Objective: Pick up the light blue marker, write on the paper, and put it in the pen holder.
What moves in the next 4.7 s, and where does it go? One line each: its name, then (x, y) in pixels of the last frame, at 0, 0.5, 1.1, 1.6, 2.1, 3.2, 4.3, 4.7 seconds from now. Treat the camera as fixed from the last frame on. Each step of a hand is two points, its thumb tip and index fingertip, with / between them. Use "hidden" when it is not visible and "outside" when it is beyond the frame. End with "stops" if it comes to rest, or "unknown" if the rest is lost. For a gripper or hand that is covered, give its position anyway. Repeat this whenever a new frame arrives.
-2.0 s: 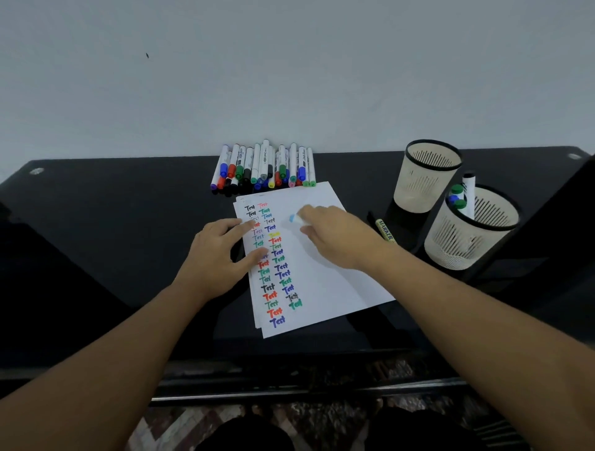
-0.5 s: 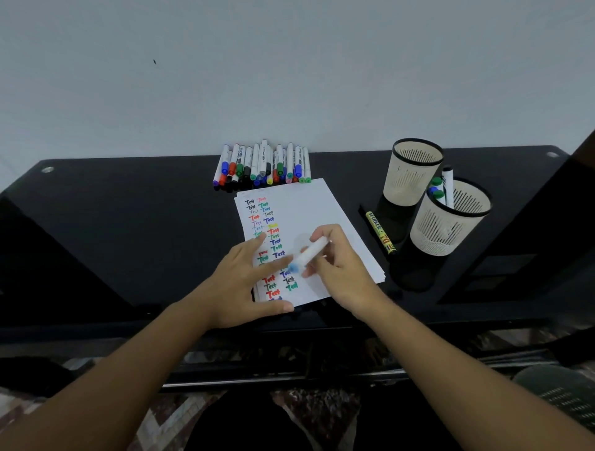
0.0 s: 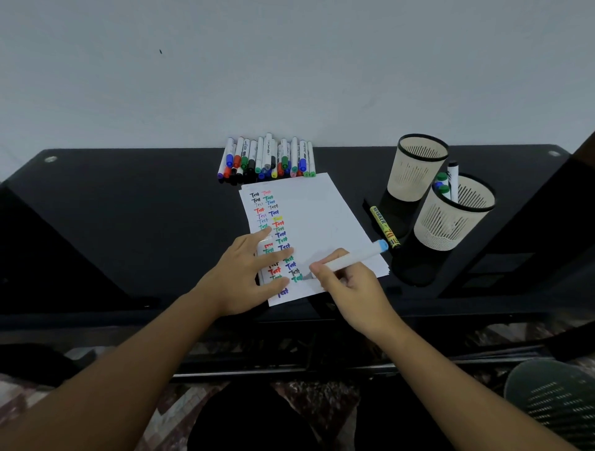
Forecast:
light blue marker: (346, 260) (343, 265) (340, 266) (344, 264) (342, 265) (344, 264) (326, 237) (315, 233)
left hand: (286, 279)/(291, 248) (281, 267)/(287, 247) (281, 267)/(287, 246) (282, 267)/(286, 246) (282, 267)/(286, 246) (283, 267)/(287, 247) (262, 243)/(264, 231) (260, 243)/(260, 229)
right hand: (314, 264)/(314, 270) (310, 273)/(313, 274) (311, 274)/(312, 273) (314, 272)/(314, 276) (314, 273)/(313, 275) (318, 271)/(319, 274) (323, 218)/(313, 201) (313, 229)/(304, 222)

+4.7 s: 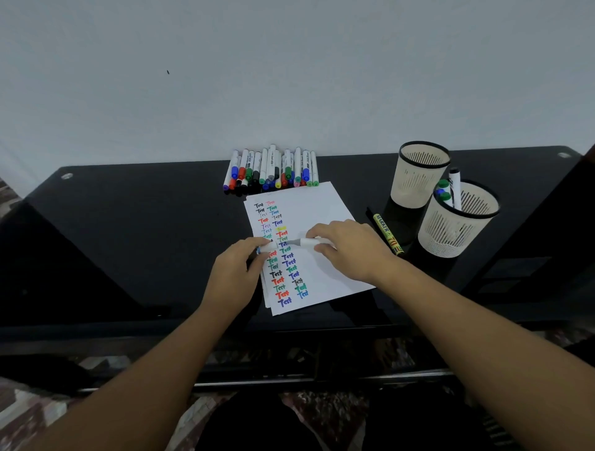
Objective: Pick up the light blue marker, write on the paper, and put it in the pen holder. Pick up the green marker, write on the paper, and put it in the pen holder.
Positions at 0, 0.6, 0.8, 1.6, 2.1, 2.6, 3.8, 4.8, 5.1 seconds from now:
light blue marker: (318, 243) (299, 251) (298, 255) (309, 232) (322, 232) (396, 167) (447, 184) stops
green marker: (314, 168) (314, 168) (314, 168) (314, 168) (314, 168) (314, 168) (314, 168) (316, 165) (327, 165)
white cap of light blue marker: (266, 247) (279, 254) (277, 253) (292, 247) (302, 243) (411, 134) (444, 176) stops
left hand: (264, 253)/(264, 240) (275, 261)/(277, 241) (273, 260)/(271, 229) (288, 264)/(272, 240) (287, 265)/(273, 240) (286, 266)/(271, 242) (283, 241)/(264, 216) stops
right hand: (315, 239)/(306, 232) (292, 258)/(283, 236) (292, 257)/(286, 229) (309, 237)/(290, 215) (326, 230)/(333, 219) (383, 177)/(393, 180) (349, 187)/(349, 182) (315, 181)/(317, 180) (330, 169)/(333, 166)

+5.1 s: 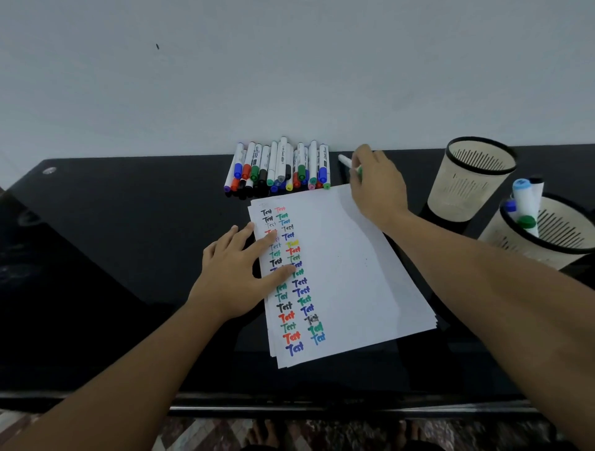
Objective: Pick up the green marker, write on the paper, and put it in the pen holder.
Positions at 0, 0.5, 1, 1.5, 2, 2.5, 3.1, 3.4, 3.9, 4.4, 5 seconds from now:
green marker: (351, 166) (354, 209) (319, 235) (306, 222) (309, 210) (324, 187) (323, 186) (326, 180) (320, 185) stops
left hand: (290, 266)/(275, 229) (284, 257)/(269, 225) (268, 251)/(265, 228) (255, 245)/(255, 236) (276, 250)/(273, 216) stops
right hand: (355, 170)/(357, 166) (298, 211)/(286, 192) (286, 240)/(287, 235) (309, 229)/(295, 211) (313, 204)/(315, 191) (299, 190)/(301, 192) (298, 190)/(299, 193) (297, 184)/(300, 187) (295, 190)/(296, 200) (295, 190)/(298, 198) (298, 190)/(300, 195)

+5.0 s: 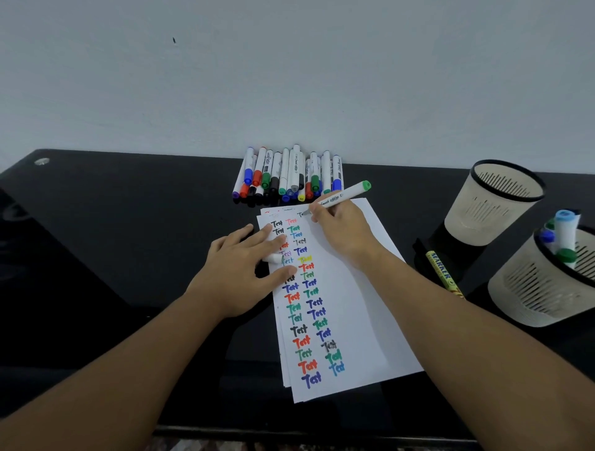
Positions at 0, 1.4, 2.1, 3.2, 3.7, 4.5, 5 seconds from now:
green marker: (338, 198) (338, 198) (343, 196) (320, 241) (308, 248) (326, 213) (380, 227)
white cap of green marker: (273, 258) (273, 257) (273, 258) (272, 241) (277, 245) (319, 246) (351, 246)
left hand: (292, 266)/(285, 233) (292, 265)/(285, 233) (290, 264)/(282, 225) (262, 247)/(266, 233) (272, 254)/(269, 216) (289, 268)/(270, 234) (324, 299)/(311, 244)
right hand: (313, 202)/(314, 207) (316, 199)/(316, 204) (319, 198)/(317, 203) (315, 242)/(306, 235) (297, 253)/(285, 226) (328, 222)/(312, 187) (391, 232)/(403, 209)

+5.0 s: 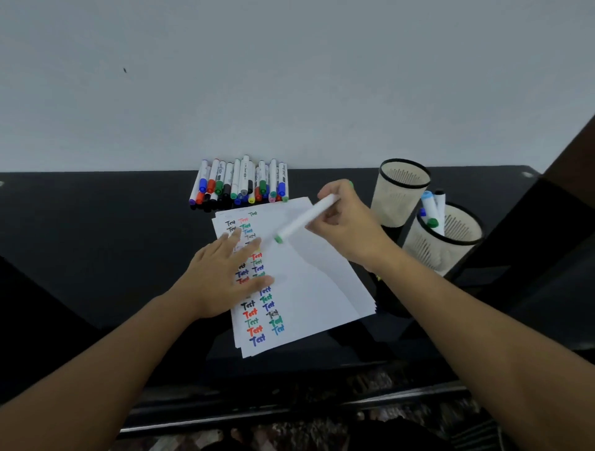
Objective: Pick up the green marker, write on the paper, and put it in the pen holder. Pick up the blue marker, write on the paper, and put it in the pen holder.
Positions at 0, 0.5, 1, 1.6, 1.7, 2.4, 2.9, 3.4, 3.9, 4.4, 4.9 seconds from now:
green marker: (308, 217) (492, 153) (459, 182) (427, 211) stops
blue marker: (282, 179) (282, 179) (282, 179) (282, 179) (282, 179) (282, 178) (285, 179) (305, 180) (280, 245) (273, 237) (263, 246)
white cap of green marker: (286, 233) (528, 112) (475, 160) (427, 203) stops
blue marker cap: (282, 190) (282, 190) (282, 190) (282, 190) (282, 190) (282, 189) (288, 190) (298, 175) (265, 244) (257, 236) (243, 248)
left hand: (268, 277)/(257, 237) (270, 283)/(261, 246) (270, 282)/(261, 245) (264, 279)/(251, 239) (260, 275)/(248, 239) (256, 269)/(248, 237) (255, 269)/(247, 237) (255, 268)/(247, 238) (252, 264)/(242, 239) (250, 259)/(238, 230) (236, 255)/(237, 242)
right hand: (314, 218)/(318, 199) (467, 164)/(477, 171) (460, 194)/(474, 188) (307, 206)/(308, 197) (297, 217)/(293, 208) (278, 194)/(280, 190) (284, 190)/(287, 186) (298, 181)/(298, 170) (258, 247)/(249, 226) (263, 237)/(261, 229) (241, 246)/(244, 241)

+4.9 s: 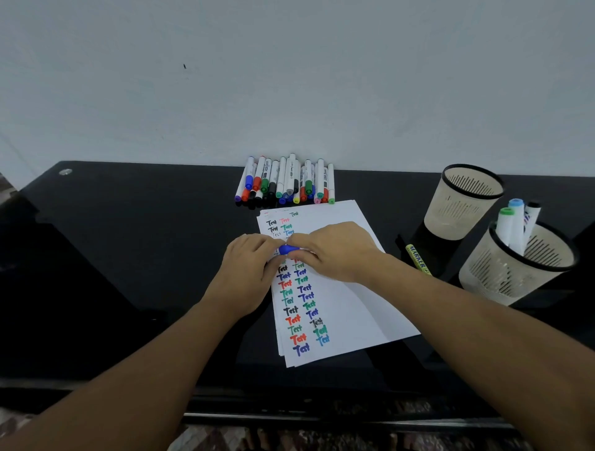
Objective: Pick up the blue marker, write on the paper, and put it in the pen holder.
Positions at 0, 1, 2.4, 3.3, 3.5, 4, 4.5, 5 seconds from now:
blue marker: (308, 249) (326, 196) (321, 206) (322, 205) (323, 205) (324, 205) (330, 203) (324, 193)
blue marker cap: (288, 250) (276, 246) (275, 245) (275, 245) (275, 244) (275, 245) (274, 246) (274, 239)
left hand: (281, 257)/(281, 243) (283, 249)/(284, 227) (290, 255)/(282, 225) (290, 255)/(282, 226) (290, 254)/(282, 226) (290, 254)/(282, 226) (281, 251)/(273, 228) (272, 243)/(273, 231)
right hand: (288, 248)/(289, 242) (308, 194)/(303, 202) (303, 206)/(306, 216) (304, 204)/(308, 216) (305, 204)/(309, 215) (306, 204)/(310, 217) (315, 198)/(316, 197) (322, 204)/(317, 179)

